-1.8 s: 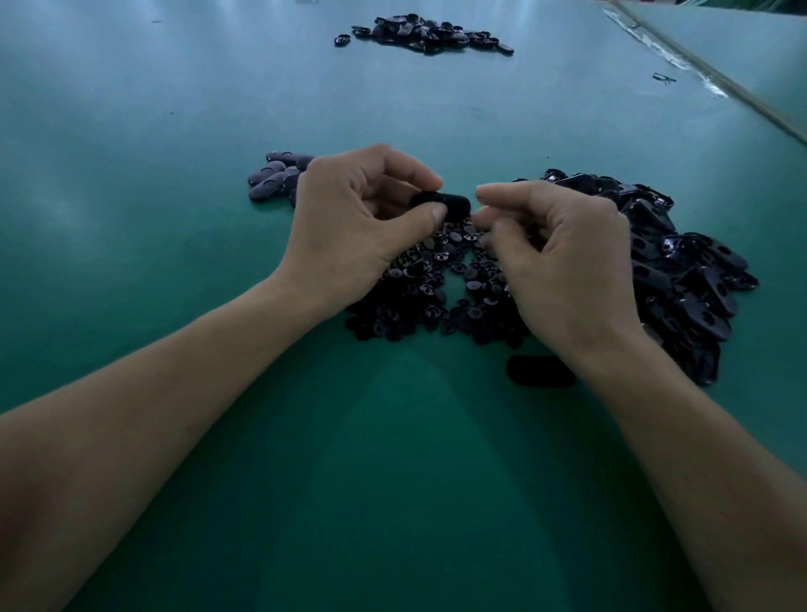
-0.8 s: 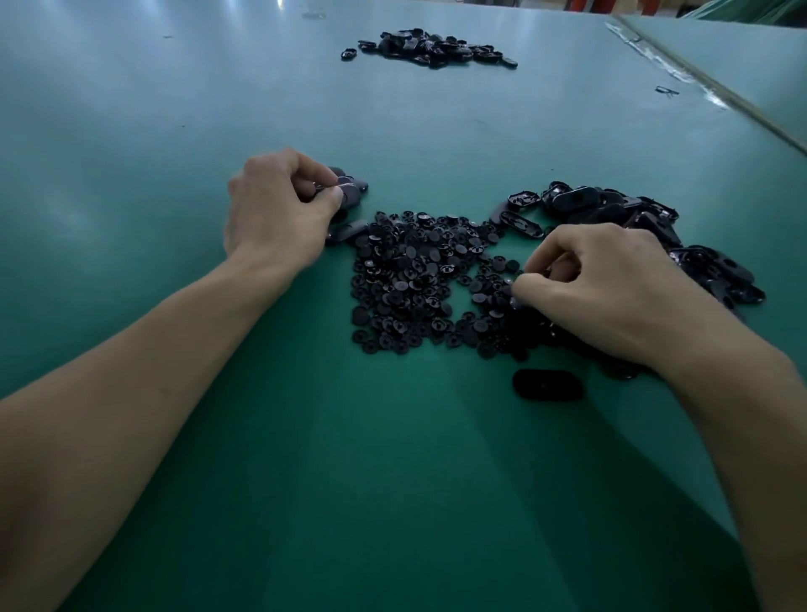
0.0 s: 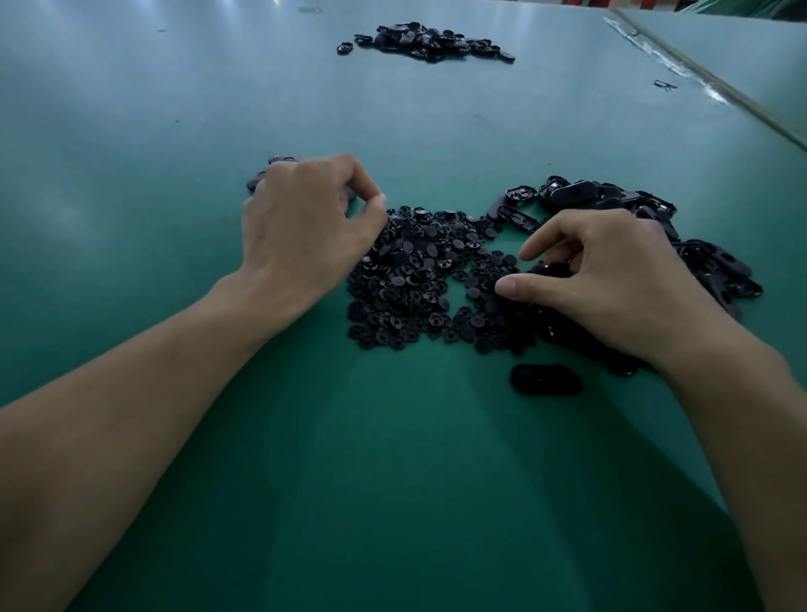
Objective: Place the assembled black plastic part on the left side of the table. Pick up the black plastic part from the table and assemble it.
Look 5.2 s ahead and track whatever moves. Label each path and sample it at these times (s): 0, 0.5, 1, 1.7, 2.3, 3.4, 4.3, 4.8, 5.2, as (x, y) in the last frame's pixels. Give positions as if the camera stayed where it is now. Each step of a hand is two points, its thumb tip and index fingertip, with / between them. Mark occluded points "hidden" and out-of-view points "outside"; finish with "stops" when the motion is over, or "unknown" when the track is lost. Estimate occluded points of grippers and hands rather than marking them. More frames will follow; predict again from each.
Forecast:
black oval plastic part: (550, 270) (494, 234) (468, 232) (473, 220) (448, 197) (459, 215) (461, 220) (465, 223) (450, 217)
left hand: (384, 190)/(377, 203) (483, 234)/(464, 211) (468, 239)/(471, 217) (455, 219)/(457, 208) (433, 187)/(438, 178) (446, 213)/(453, 193) (451, 230)/(459, 202) (458, 236)/(467, 210) (450, 230)/(462, 197)
right hand: (491, 285)/(517, 261) (472, 249)/(488, 226) (474, 231)/(485, 206) (488, 218)/(483, 200) (455, 281)/(466, 286) (481, 225)/(479, 217) (476, 221)/(480, 220) (476, 231)/(480, 225) (466, 230)/(459, 213)

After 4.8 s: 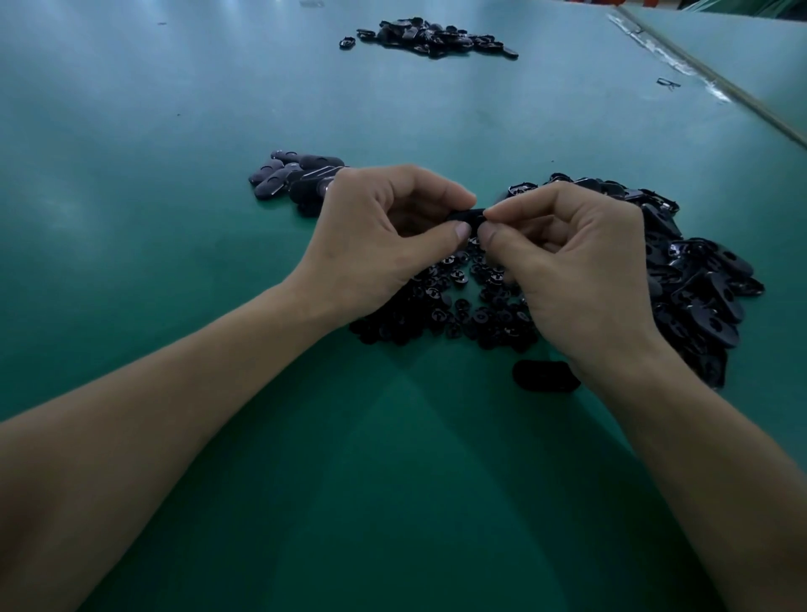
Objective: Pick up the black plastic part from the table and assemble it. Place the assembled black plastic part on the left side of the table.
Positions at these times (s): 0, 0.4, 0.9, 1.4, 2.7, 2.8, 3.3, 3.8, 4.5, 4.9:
black oval plastic part: (469, 218) (453, 213) (456, 214) (465, 217) (342, 191) (344, 192) (345, 190) hidden hidden hidden
left hand: (461, 231)/(471, 205) (453, 226)/(466, 192) (453, 223)/(461, 196) (464, 233)/(465, 195) (349, 169)/(350, 158) (351, 176)/(347, 167) (355, 170)/(356, 176) (408, 187)/(406, 192) (450, 198)/(457, 177) (453, 194)/(455, 200)
right hand: (480, 226)/(483, 221) (470, 225)/(463, 208) (475, 220)/(475, 185) (475, 228)/(482, 218) (549, 252)/(547, 241) (559, 266)/(555, 249) (553, 255)/(551, 242) (555, 210)/(548, 222) (480, 227)/(485, 199) (485, 215)/(477, 210)

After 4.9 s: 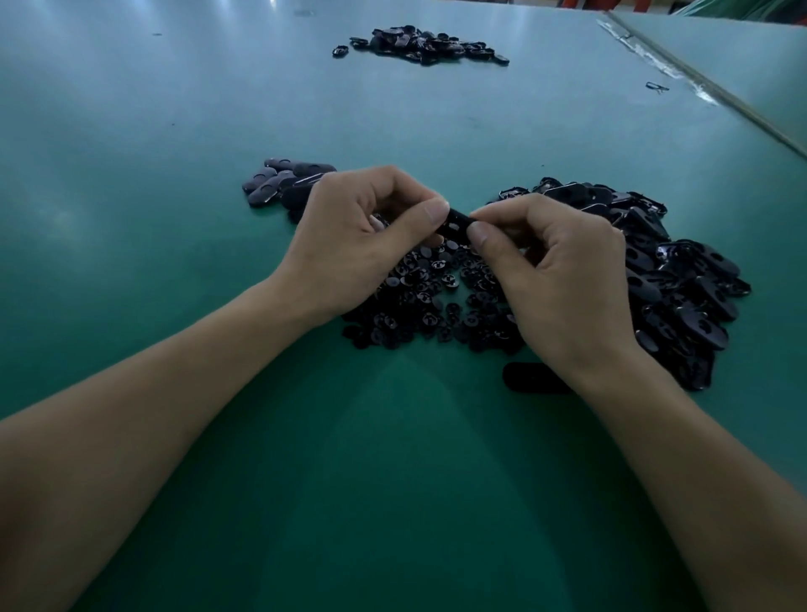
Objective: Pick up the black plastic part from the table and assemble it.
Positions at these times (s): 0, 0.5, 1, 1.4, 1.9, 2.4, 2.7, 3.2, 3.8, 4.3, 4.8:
black oval plastic part: (454, 225) (437, 210) (430, 202) (433, 206) (442, 214) (447, 221) (449, 222) (451, 224) (451, 225) (443, 221) (450, 222)
left hand: (443, 201)/(445, 207) (429, 201)/(434, 184) (422, 194)/(428, 183) (426, 196)/(433, 177) (431, 210)/(438, 188) (439, 222)/(444, 196) (445, 232)/(453, 204) (449, 237)/(460, 210) (449, 241)/(460, 214) (449, 231)/(455, 204) (448, 240)/(453, 208)
right hand: (476, 221)/(468, 216) (460, 249)/(463, 237) (445, 261)/(454, 270) (464, 239)/(455, 221) (479, 221)/(470, 213) (482, 214)/(479, 199) (467, 224)/(469, 217) (461, 234)/(466, 226) (465, 234)/(463, 224) (461, 233)/(452, 205) (463, 229)/(464, 218)

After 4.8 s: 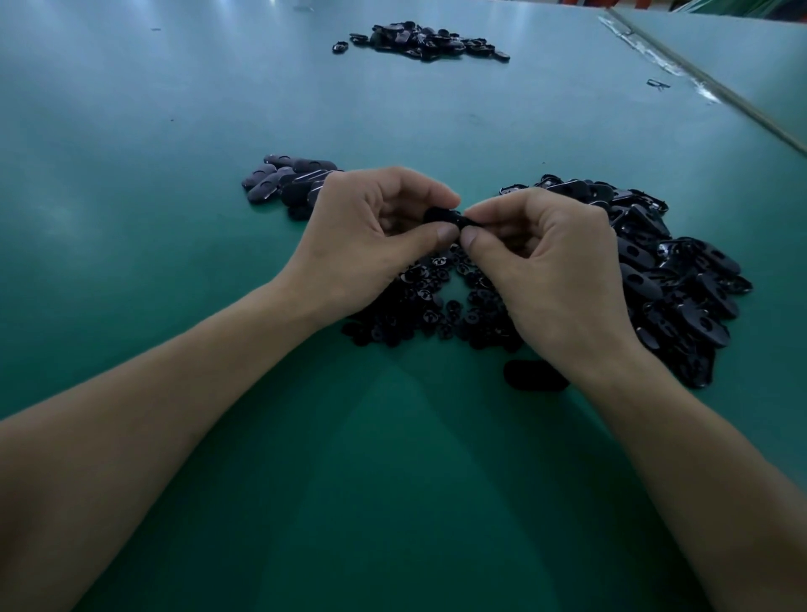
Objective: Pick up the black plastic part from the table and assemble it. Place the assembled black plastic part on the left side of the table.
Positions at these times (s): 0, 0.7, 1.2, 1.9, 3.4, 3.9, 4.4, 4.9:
black oval plastic part: (450, 218) (425, 203) (344, 192) (336, 191) hidden hidden hidden hidden
black oval plastic part: hidden hidden hidden hidden (478, 210) (463, 218) (427, 191) (429, 198)
left hand: (449, 237)/(454, 204) (424, 202)/(425, 181) (351, 164)/(349, 167) (354, 172)/(352, 171) (456, 235)/(460, 190) (458, 216)/(462, 204) (456, 198)/(414, 196) (445, 199)/(440, 184)
right hand: (464, 226)/(464, 214) (486, 220)/(477, 200) (570, 257)/(554, 232) (561, 243)/(549, 223) (484, 207)/(483, 183) (485, 207)/(482, 204) (486, 257)/(489, 262) (485, 255)/(477, 247)

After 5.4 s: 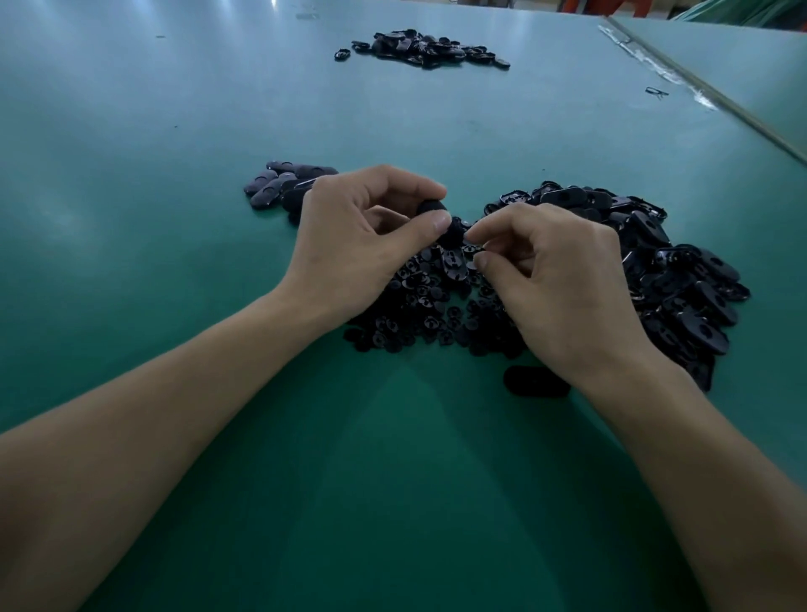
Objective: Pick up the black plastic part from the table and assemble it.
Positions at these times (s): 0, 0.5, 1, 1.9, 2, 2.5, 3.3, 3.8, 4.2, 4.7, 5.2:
black oval plastic part: (441, 223) (445, 223) (454, 230) (451, 226) (456, 225) (458, 230) (447, 226) (452, 226) (453, 227) (453, 230) (368, 179)
left hand: (443, 216)/(445, 191) (440, 221)/(442, 198) (454, 243)/(454, 212) (446, 237)/(451, 208) (447, 238)/(451, 209) (453, 246)/(457, 221) (449, 231)/(458, 207) (449, 243)/(451, 209) (450, 242)/(453, 214) (453, 245)/(454, 222) (371, 178)/(374, 162)
right hand: (481, 254)/(465, 236) (481, 233)/(464, 222) (479, 218)/(477, 221) (478, 227)/(462, 209) (474, 230)/(468, 212) (469, 230)/(478, 226) (469, 238)/(477, 243) (465, 235)/(462, 214) (462, 238)/(464, 224) (467, 235)/(464, 229) (448, 264)/(476, 232)

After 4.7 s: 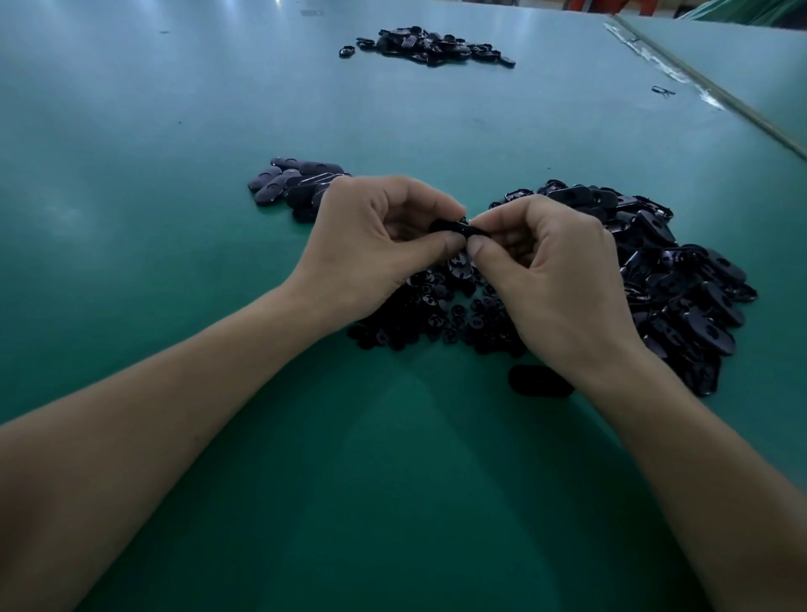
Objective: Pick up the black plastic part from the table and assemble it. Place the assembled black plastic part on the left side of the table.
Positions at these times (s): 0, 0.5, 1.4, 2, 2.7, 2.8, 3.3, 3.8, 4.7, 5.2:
black oval plastic part: (459, 228) (373, 177) (316, 219) stops
black oval plastic part: hidden (458, 256) (472, 222) (439, 214) (431, 211) (437, 214) (439, 208) (455, 219) (464, 221) (459, 224)
left hand: (457, 244)/(459, 220) (376, 176)/(379, 160) (460, 210)/(466, 202) (446, 209)/(428, 193) (444, 197)/(433, 182) (443, 200)/(433, 186) (428, 196)/(430, 186) (444, 220)/(446, 205) (454, 235)/(455, 210) (456, 240)/(459, 217)
right hand: (472, 234)/(470, 228) (453, 263)/(481, 231) (496, 212)/(479, 230) (475, 261)/(478, 257) (475, 244)/(473, 254) (489, 226)/(484, 241) (491, 231)/(477, 216) (471, 226)/(468, 213) (476, 223)/(479, 219) (474, 229)/(472, 221)

